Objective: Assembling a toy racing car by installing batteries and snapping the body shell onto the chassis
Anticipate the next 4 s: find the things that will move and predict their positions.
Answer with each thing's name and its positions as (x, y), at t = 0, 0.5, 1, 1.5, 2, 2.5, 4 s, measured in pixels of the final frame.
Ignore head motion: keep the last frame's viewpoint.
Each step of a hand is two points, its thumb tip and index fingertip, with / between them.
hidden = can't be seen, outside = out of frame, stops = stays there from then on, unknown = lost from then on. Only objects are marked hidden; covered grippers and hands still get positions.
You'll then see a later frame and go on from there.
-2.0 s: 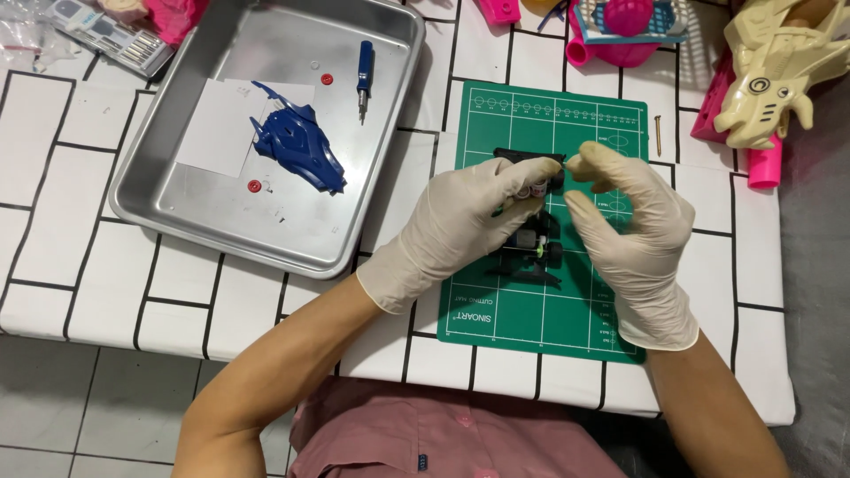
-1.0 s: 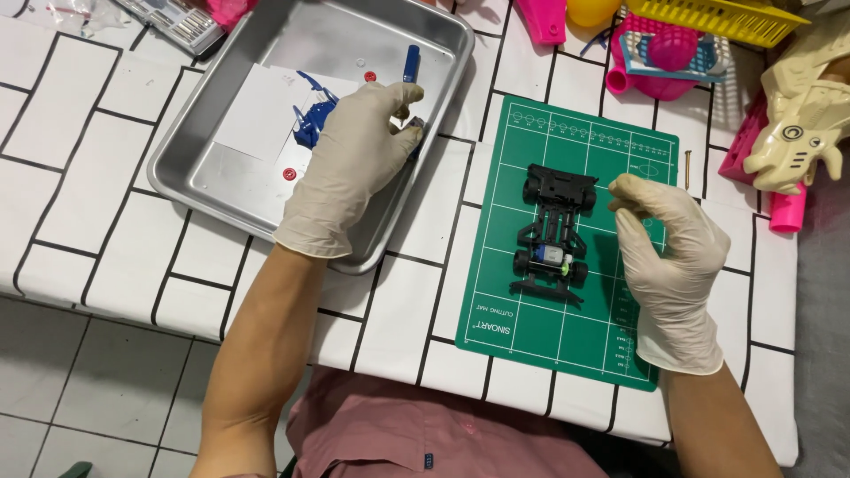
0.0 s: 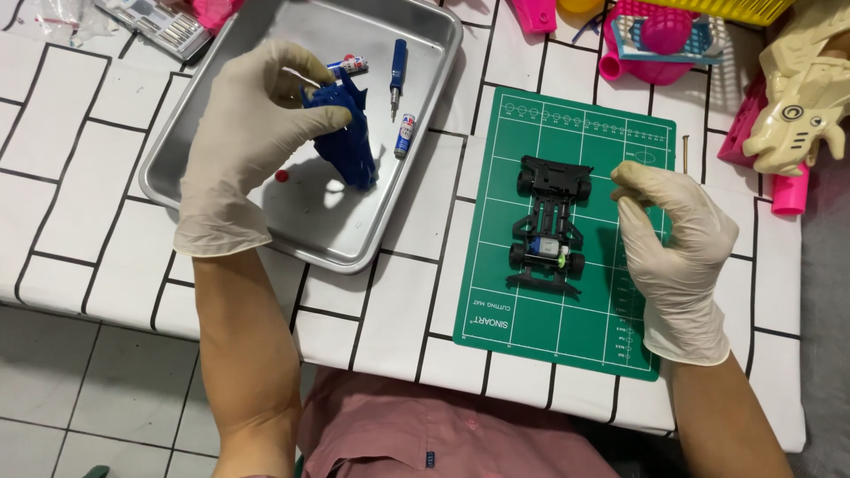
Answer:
blue car body shell: (343, 133) (486, 108) (578, 179) (591, 198) (580, 185) (579, 188) (559, 220)
left hand: (343, 123)/(327, 86) (451, 110)/(423, 61) (551, 198)/(544, 151) (561, 221)/(562, 187) (558, 212)/(550, 160) (557, 197)/(556, 161) (528, 253)/(538, 203)
right hand: (628, 187)/(627, 170) (627, 189)/(626, 170) (590, 211)/(645, 141) (633, 182)/(677, 138) (584, 226)/(605, 164) (577, 261)/(593, 167) (576, 289)/(583, 163)

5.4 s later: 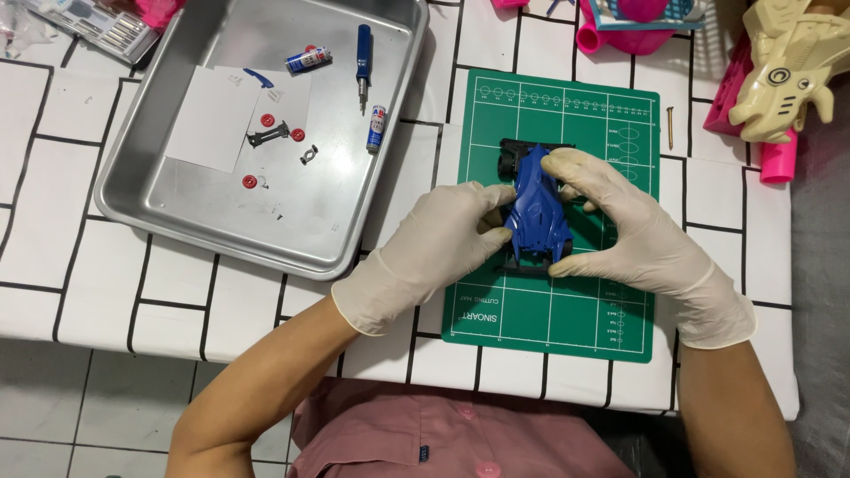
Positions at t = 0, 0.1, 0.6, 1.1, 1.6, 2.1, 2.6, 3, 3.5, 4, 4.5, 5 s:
small blue plastic fin: (259, 77) (259, 77) (259, 77) (259, 77) (258, 82) (258, 86) (257, 90) (279, 84) (410, 140) (563, 205) (561, 208) (554, 211)
left hand: (511, 235)/(519, 192) (510, 235)/(518, 191) (512, 237)/(519, 190) (415, 133)/(425, 107) (255, 101)/(269, 83) (241, 97)/(252, 85) (231, 98)/(253, 79) (293, 92)/(304, 43) (541, 223)/(554, 167) (563, 222)/(566, 166) (563, 210)/(570, 163) (558, 204)/(560, 170)
right hand: (550, 276)/(543, 164) (550, 275)/(543, 164) (551, 278)/(541, 167) (555, 276)/(547, 166) (558, 265)/(551, 164) (556, 263)/(550, 164) (557, 262)/(551, 164) (567, 235)/(584, 146) (567, 215)/(582, 196) (554, 212)/(568, 205) (555, 218)/(569, 197) (548, 230)/(562, 209)

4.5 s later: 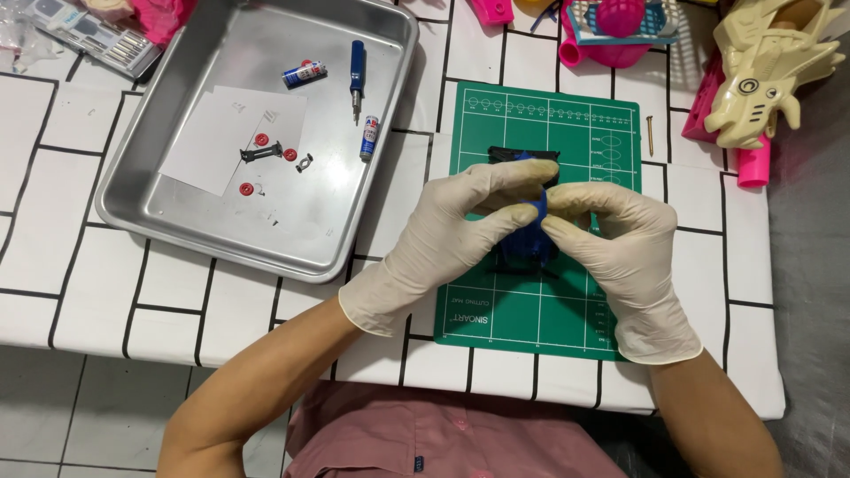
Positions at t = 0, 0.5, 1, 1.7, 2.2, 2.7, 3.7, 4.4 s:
small blue plastic fin: (542, 207) (535, 210) (538, 236) hidden hidden hidden hidden hidden
left hand: (543, 208)/(548, 164) (539, 203)/(540, 171) (499, 244)/(529, 197) (501, 250)/(525, 207) (501, 248)/(524, 204) (500, 251)/(524, 207) stops
right hand: (538, 218)/(550, 198) (532, 229)/(544, 208) (555, 253)/(537, 235) (552, 243)/(531, 227) (526, 244)/(524, 227) (525, 266)/(524, 225) (524, 262)/(524, 231) (535, 268)/(535, 218)

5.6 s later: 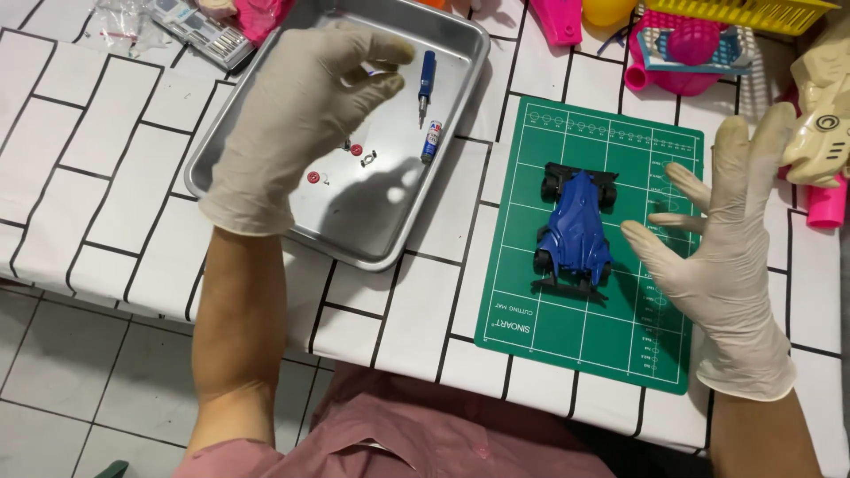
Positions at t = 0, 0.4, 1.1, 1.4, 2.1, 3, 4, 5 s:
blue car body shell: (576, 228) (576, 228) (576, 228) (575, 226) (573, 227) (590, 201) stops
long black plastic bracket: hidden hidden hidden hidden (464, 161) (547, 226) hidden (539, 206)
left hand: (401, 85)/(414, 55) (349, 140)/(346, 123) (341, 147)/(359, 146) (344, 142)/(360, 142) (475, 176)/(498, 160) (523, 236)/(552, 234) (563, 224)/(561, 198) (570, 213)/(570, 195)
right hand: (626, 226)/(732, 127) (638, 216)/(726, 126) (586, 286)/(585, 230) (578, 290)/(576, 237) (582, 275)/(576, 236) (625, 226)/(640, 192) (621, 227)/(639, 190) (608, 229)/(624, 195)

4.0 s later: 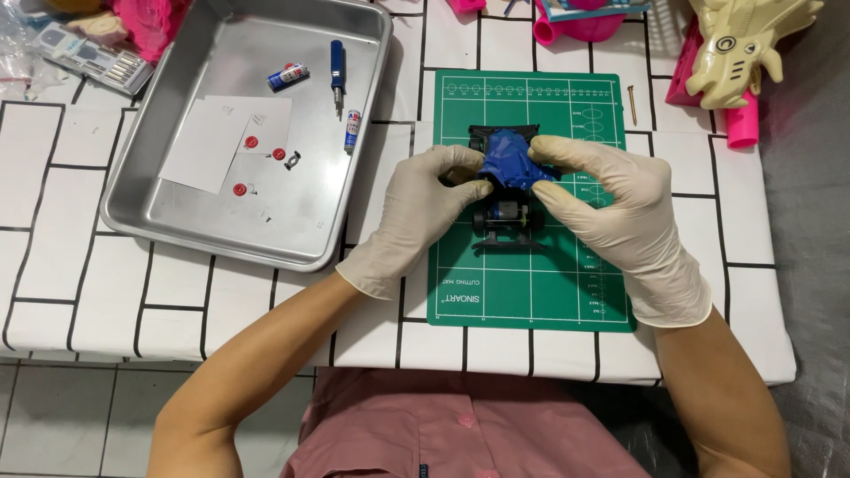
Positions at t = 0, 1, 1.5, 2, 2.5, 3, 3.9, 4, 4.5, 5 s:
long black plastic bracket: hidden (464, 177) (471, 176) (478, 174) (485, 173) (485, 174) hidden hidden hidden hidden
left hand: (492, 190)/(485, 164) (494, 178)/(489, 160) (492, 179)/(492, 163) (491, 180)/(489, 164) (499, 178)/(498, 160) (504, 175)/(503, 157) (507, 170)/(503, 159) (505, 170)/(504, 155) (494, 172)/(495, 153) (492, 173)/(492, 158)

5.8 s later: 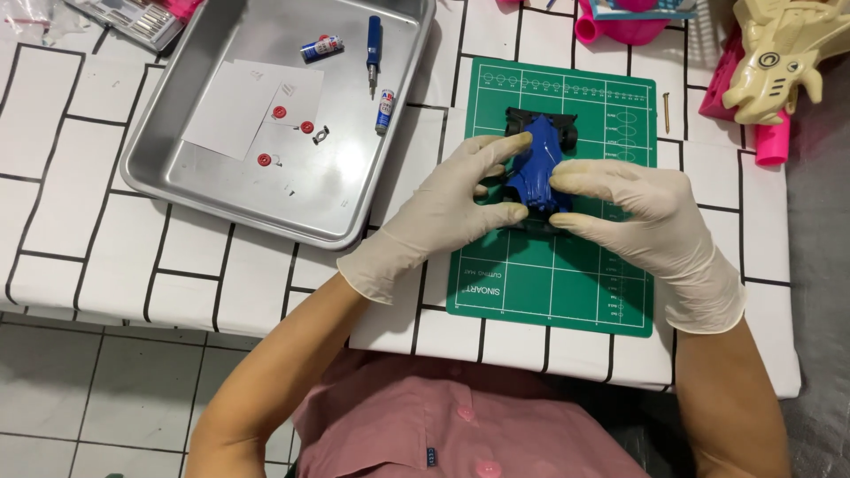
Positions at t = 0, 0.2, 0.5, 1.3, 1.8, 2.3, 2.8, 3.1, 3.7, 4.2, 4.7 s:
small black plastic clip: (320, 134) (320, 134) (320, 134) (320, 134) (320, 134) (320, 135) (375, 129) (495, 170) (549, 180) (550, 184) (553, 191)
left hand: (525, 215)/(529, 137) (516, 223)/(529, 148) (511, 222)/(525, 151) (515, 232)/(528, 156) (511, 190)/(518, 134) (288, 138)/(335, 122) (357, 143)/(382, 109) (488, 185)/(515, 159) (545, 199)/(568, 158) (551, 197)/(558, 159) (547, 210)/(557, 156)
right hand: (551, 224)/(556, 184) (550, 224)/(551, 188) (546, 223)/(549, 192) (542, 219)/(546, 196) (540, 221)/(545, 197) (545, 214)/(547, 201) (546, 213)/(548, 201) (551, 210)/(550, 197) (556, 184)/(566, 166) (549, 190)/(558, 168) (552, 207)/(564, 177)

